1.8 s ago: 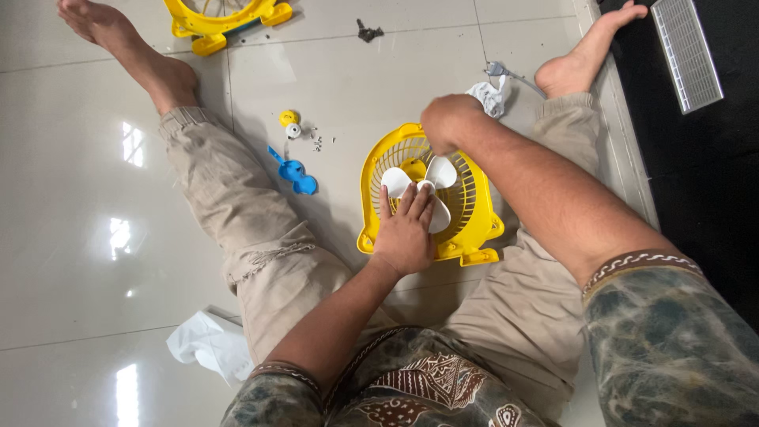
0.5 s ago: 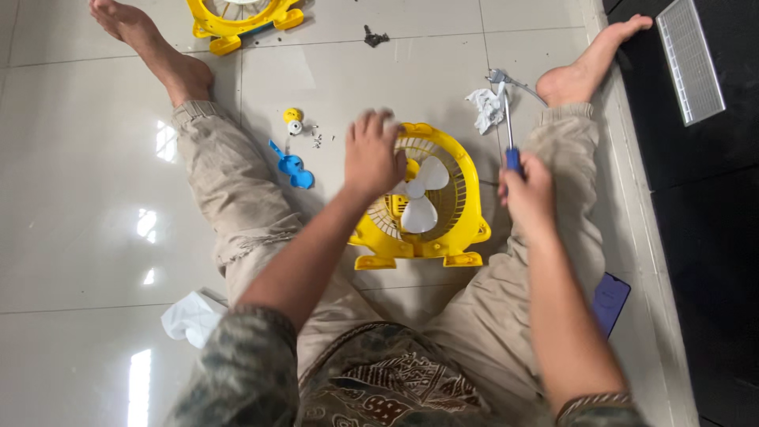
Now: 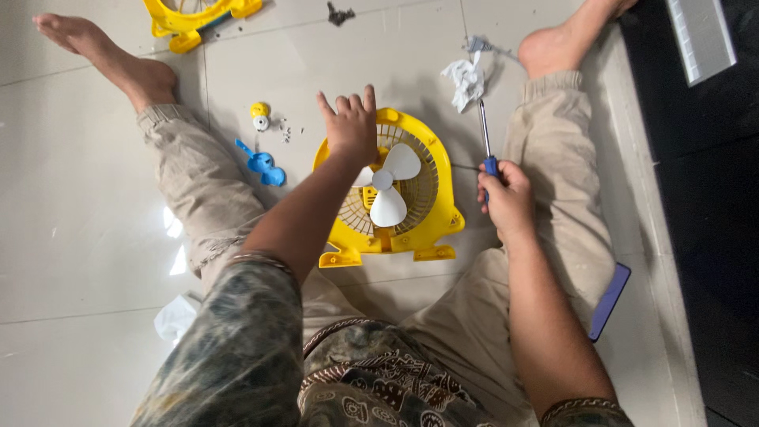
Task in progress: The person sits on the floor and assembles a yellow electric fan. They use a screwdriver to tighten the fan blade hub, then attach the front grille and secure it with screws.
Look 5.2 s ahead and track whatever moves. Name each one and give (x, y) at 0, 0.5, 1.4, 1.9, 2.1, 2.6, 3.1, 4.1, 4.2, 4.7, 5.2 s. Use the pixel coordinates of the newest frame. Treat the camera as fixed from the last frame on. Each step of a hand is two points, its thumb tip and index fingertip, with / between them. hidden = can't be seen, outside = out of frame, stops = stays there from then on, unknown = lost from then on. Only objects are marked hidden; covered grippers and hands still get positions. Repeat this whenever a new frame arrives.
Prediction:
blue-handled screwdriver: (490, 157) (495, 167) (480, 174) (476, 179) (458, 202) (407, 234) (399, 233) (384, 231) (388, 231) stops
left hand: (378, 156)/(364, 84) (372, 237)/(372, 217) (409, 211)/(404, 148) (378, 202)/(378, 145) (377, 205)/(375, 148) (377, 204)/(376, 147) (380, 198)/(377, 146) (383, 202)/(378, 146) (386, 206)/(378, 148) (376, 200)/(366, 161) (378, 205)/(364, 181)
right hand: (481, 175)/(482, 171) (481, 184)/(486, 180) (474, 195)/(486, 185) (470, 198)/(482, 186) (467, 218)/(470, 201) (422, 237)/(421, 236) (411, 232)/(409, 228) (396, 230)/(392, 217) (392, 232)/(408, 219) (392, 231)/(422, 218) (401, 243)/(403, 210)

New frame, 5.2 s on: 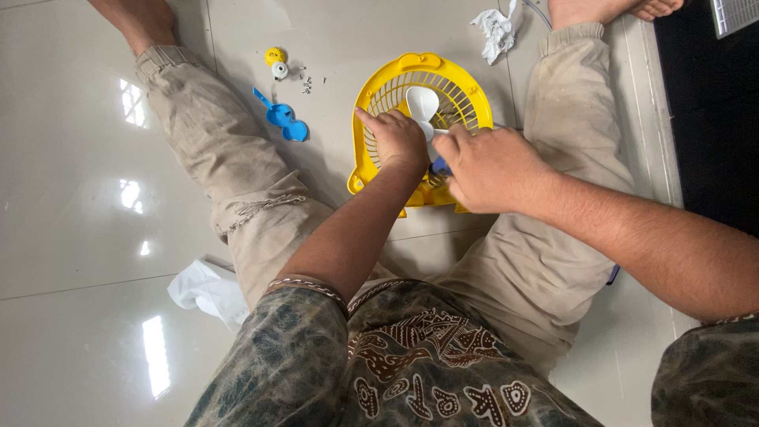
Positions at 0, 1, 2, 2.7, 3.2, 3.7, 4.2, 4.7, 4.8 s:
right hand: (448, 181)/(452, 145) (450, 174)/(462, 134) (445, 170)/(460, 133) (449, 171)/(455, 139) (444, 170)/(470, 147) (439, 171)/(462, 156) (446, 170)/(468, 152) (443, 170)/(457, 139) (443, 172)/(450, 143)

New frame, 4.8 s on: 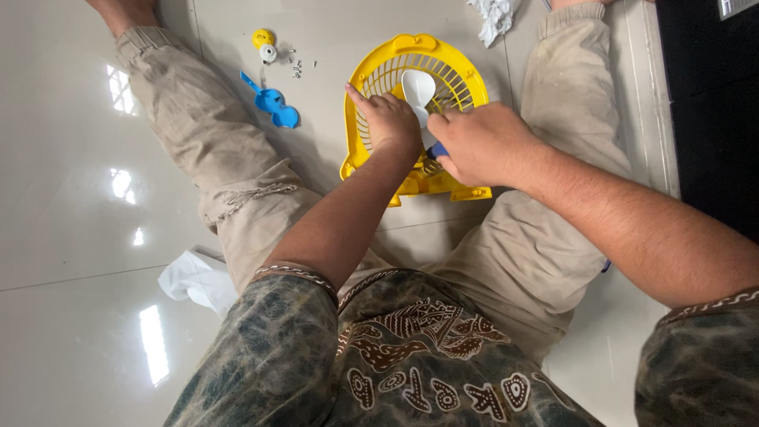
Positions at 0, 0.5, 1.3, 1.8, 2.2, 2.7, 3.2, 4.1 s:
right hand: (438, 161)/(446, 131) (436, 165)/(453, 143) (438, 159)/(463, 144) (436, 161)/(466, 140) (442, 160)/(454, 137) (447, 168)/(452, 146) (446, 164)/(457, 147) (461, 170)/(456, 147)

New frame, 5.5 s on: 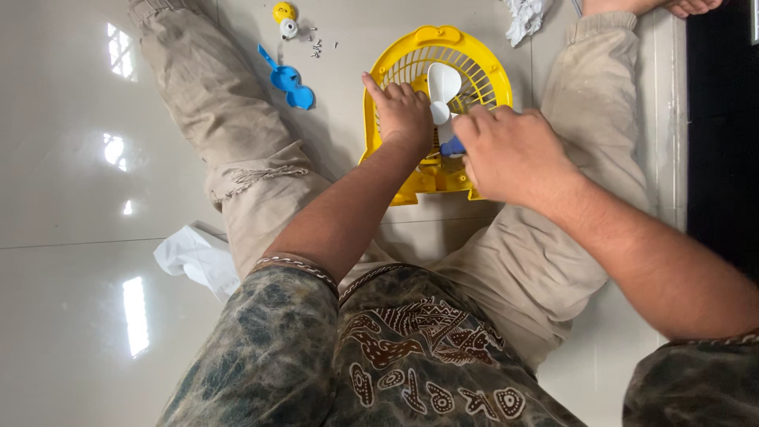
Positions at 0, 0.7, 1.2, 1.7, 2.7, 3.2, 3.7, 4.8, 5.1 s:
left hand: (414, 125)/(405, 101) (413, 123)/(406, 102) (414, 124)/(405, 101) (414, 123)/(405, 101) (418, 131)/(406, 102) (425, 132)/(411, 100) (425, 117)/(415, 76) (422, 115)/(410, 94) (423, 120)/(409, 95)
right hand: (461, 157)/(472, 130) (450, 163)/(470, 137) (450, 160)/(466, 115) (447, 168)/(470, 140) (448, 164)/(483, 146) (455, 158)/(456, 125) (453, 152)/(477, 124) (448, 151)/(473, 125) (448, 155)/(474, 134)

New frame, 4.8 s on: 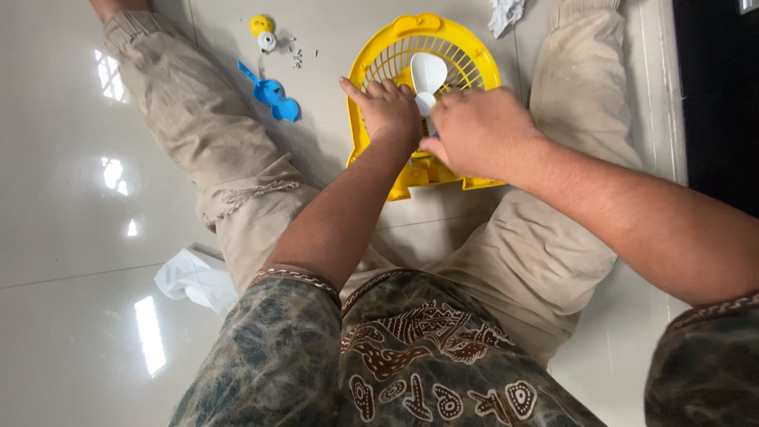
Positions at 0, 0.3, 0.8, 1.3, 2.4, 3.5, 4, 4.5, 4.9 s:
yellow fan housing with white blades: (425, 103) (424, 101) (423, 106) (426, 103) (427, 101) (426, 113) (417, 117) (416, 113) (416, 121)
blue-handled screwdriver: (433, 136) (431, 138) (428, 140) (436, 133) (445, 130) hidden (433, 148) (431, 146) (422, 160)
left hand: (405, 114)/(391, 94) (406, 119)/(390, 95) (406, 121)/(391, 97) (403, 116)/(391, 95) (410, 115)/(393, 92) (370, 97)/(357, 94) (359, 136)/(359, 136) (357, 130)/(354, 130) (391, 155)/(402, 123)
right hand: (429, 147)/(452, 119) (430, 151)/(454, 128) (435, 154)/(434, 122) (425, 149)/(447, 123) (428, 138)/(430, 114) (450, 150)/(450, 145) (443, 150)/(446, 140) (441, 160)/(451, 131) (444, 160)/(442, 150)

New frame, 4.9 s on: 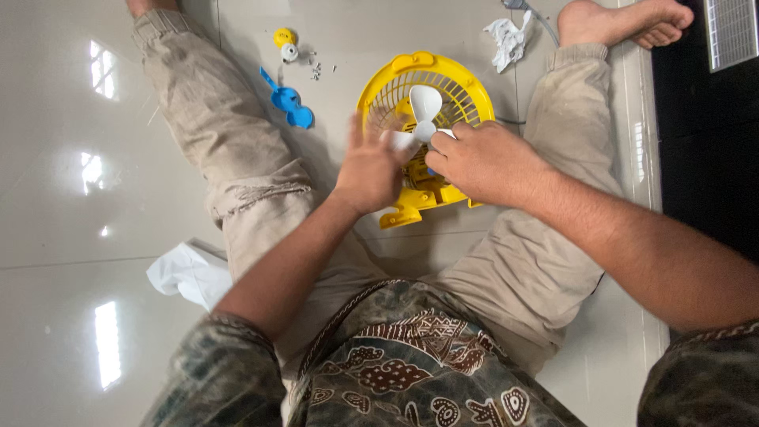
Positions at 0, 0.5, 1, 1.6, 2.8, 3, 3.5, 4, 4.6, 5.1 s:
yellow fan housing with white blades: (426, 134) (422, 131) (428, 132) (428, 134) (427, 129) (425, 131) (427, 132) (427, 134) (430, 135) (447, 136)
blue-handled screwdriver: (432, 171) (432, 167) (440, 163) (457, 169) hidden hidden hidden hidden (455, 166) (567, 108)
left hand: (399, 165)/(411, 135) (411, 179)/(425, 154) (412, 175)/(424, 160) (410, 174)/(424, 161) (423, 185)/(423, 157) (422, 186)/(423, 158) (423, 186)/(419, 160) (424, 185)/(423, 157) (428, 186)/(429, 160) (413, 149)/(402, 116)
right hand: (453, 172)/(451, 163) (439, 183)/(453, 159) (447, 172)/(456, 162) (469, 176)/(474, 168) (452, 162)/(463, 146) (466, 164)/(464, 152) (465, 165)/(460, 159) (468, 168)/(464, 163) (472, 164)/(469, 158) (547, 137)/(545, 135)

